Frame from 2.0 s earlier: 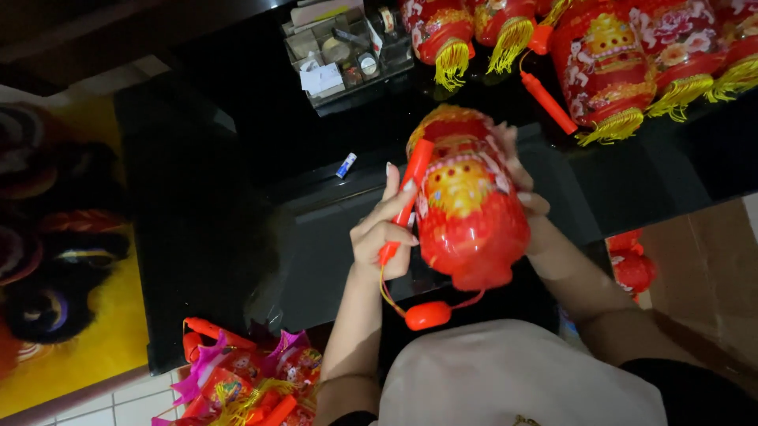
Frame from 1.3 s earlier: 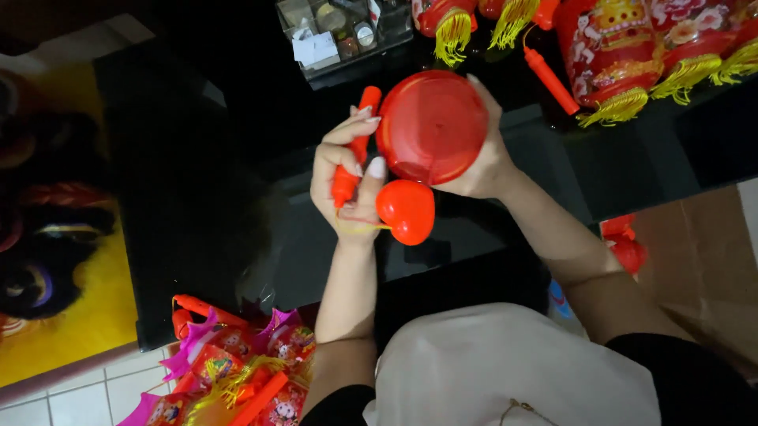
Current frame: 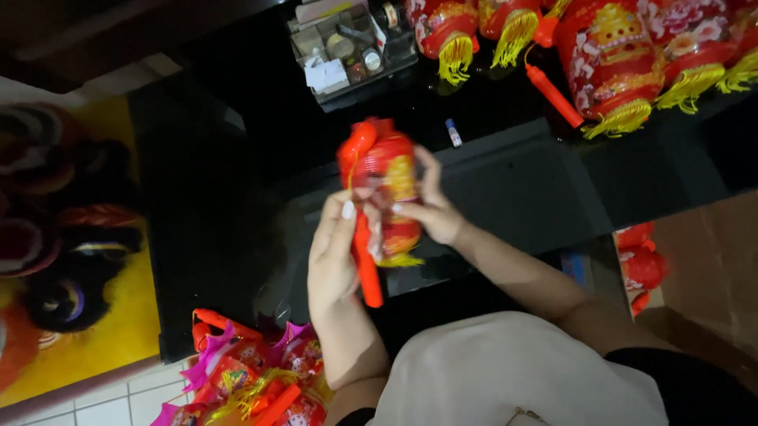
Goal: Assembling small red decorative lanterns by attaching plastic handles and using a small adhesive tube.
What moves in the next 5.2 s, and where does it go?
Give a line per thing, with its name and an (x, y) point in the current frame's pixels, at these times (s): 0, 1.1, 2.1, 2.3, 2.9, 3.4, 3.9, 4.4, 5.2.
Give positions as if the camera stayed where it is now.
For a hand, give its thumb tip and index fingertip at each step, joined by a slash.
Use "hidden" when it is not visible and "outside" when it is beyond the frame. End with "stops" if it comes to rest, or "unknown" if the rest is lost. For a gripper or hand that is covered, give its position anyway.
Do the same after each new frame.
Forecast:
red floral lantern with yellow tassel: (385, 189) (283, 172) stops
red plastic lantern handle: (365, 258) (414, 151) (416, 152) (409, 155) (415, 158) (416, 162) (415, 165) (449, 121) (328, 148)
left hand: (348, 207)/(367, 192) (385, 143)/(384, 128) (383, 143)/(381, 136) (389, 144)/(386, 137) (382, 144)/(381, 145) (386, 144)/(382, 148) (386, 145)/(383, 151) (323, 145)/(331, 140) (316, 144)/(325, 137)
right hand: (396, 204)/(420, 146) (442, 152)/(441, 169) (432, 165)/(436, 145) (438, 156)/(435, 178) (432, 166)/(429, 151) (429, 169)/(428, 157) (435, 167)/(431, 161) (451, 138)/(456, 119) (353, 144)/(340, 121)

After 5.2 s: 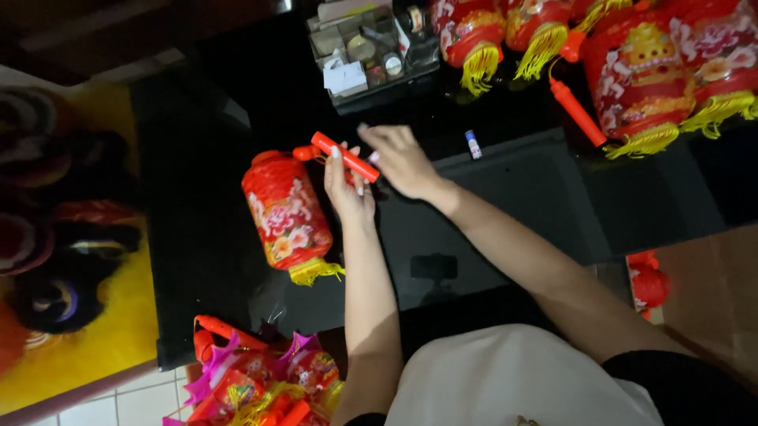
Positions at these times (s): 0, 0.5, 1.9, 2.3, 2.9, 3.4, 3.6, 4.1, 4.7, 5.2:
red plastic lantern handle: (346, 157) (365, 157) (424, 172) (421, 167) (426, 169) (429, 171) (431, 173) (444, 169) (413, 162) (414, 159)
small blue and white battery: hidden (387, 157) (433, 135) hidden hidden hidden hidden hidden hidden hidden
small blue and white battery: (473, 144) (473, 144) (473, 144) (473, 144) (462, 113) (447, 139) (455, 140) (465, 140) hidden hidden
left hand: (334, 153)/(344, 145) (358, 148)/(364, 148) (440, 171)/(425, 163) (433, 164)/(419, 160) (440, 168)/(426, 161) (445, 172)/(430, 163) (447, 174)/(433, 165) (454, 179)/(437, 176) (420, 155)/(410, 155) (406, 151)/(409, 157)
right hand: (373, 155)/(361, 131) (390, 162)/(391, 155) (428, 132)/(434, 122) (452, 129)/(463, 104) (462, 110)/(466, 88) (445, 140)/(445, 133) (450, 140)/(451, 133) (452, 149)/(453, 124) (413, 160)/(409, 132) (423, 174)/(414, 149)

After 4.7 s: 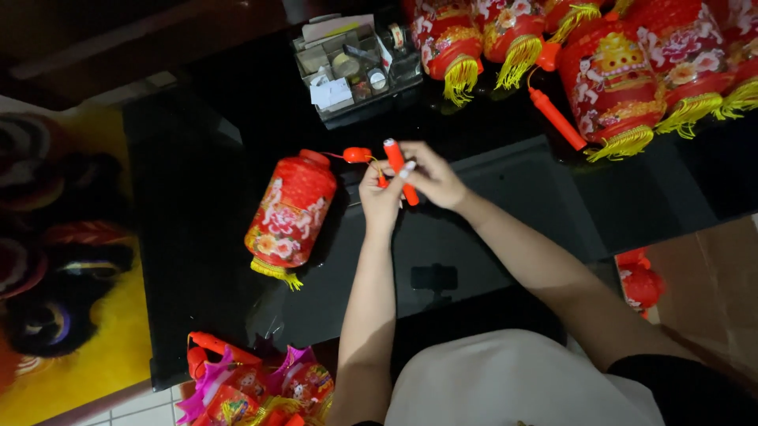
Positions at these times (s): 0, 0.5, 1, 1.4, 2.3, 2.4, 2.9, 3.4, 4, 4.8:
red plastic lantern handle: (402, 173) (403, 169) (414, 174) (407, 174) (410, 174) (411, 174) (409, 169) (411, 171) (412, 170) (419, 180)
left hand: (408, 165)/(398, 165) (394, 162)/(398, 168) (369, 159)/(367, 156) (385, 160)/(376, 149) (392, 165)/(384, 147) (392, 165)/(384, 147) (396, 165)/(386, 146) (398, 166)/(388, 148) (403, 169)/(393, 149) (404, 176)/(397, 155)
right hand: (401, 170)/(396, 144) (412, 184)/(402, 160) (413, 179)/(409, 165) (412, 181)/(403, 169) (412, 190)/(416, 168) (413, 190)/(416, 173) (412, 186)/(413, 168) (411, 187)/(416, 167) (416, 173)/(409, 170) (426, 173)/(412, 184)

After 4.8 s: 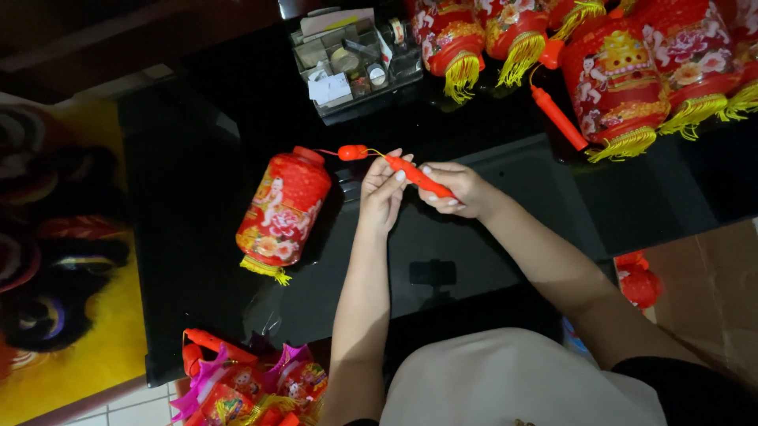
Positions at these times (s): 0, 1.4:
red floral lantern with yellow tassel: (284, 209) (310, 207)
red plastic lantern handle: (419, 178) (444, 154)
left hand: (404, 174)/(398, 152) (354, 200)/(300, 158)
right hand: (427, 171)/(412, 182) (449, 141)/(449, 176)

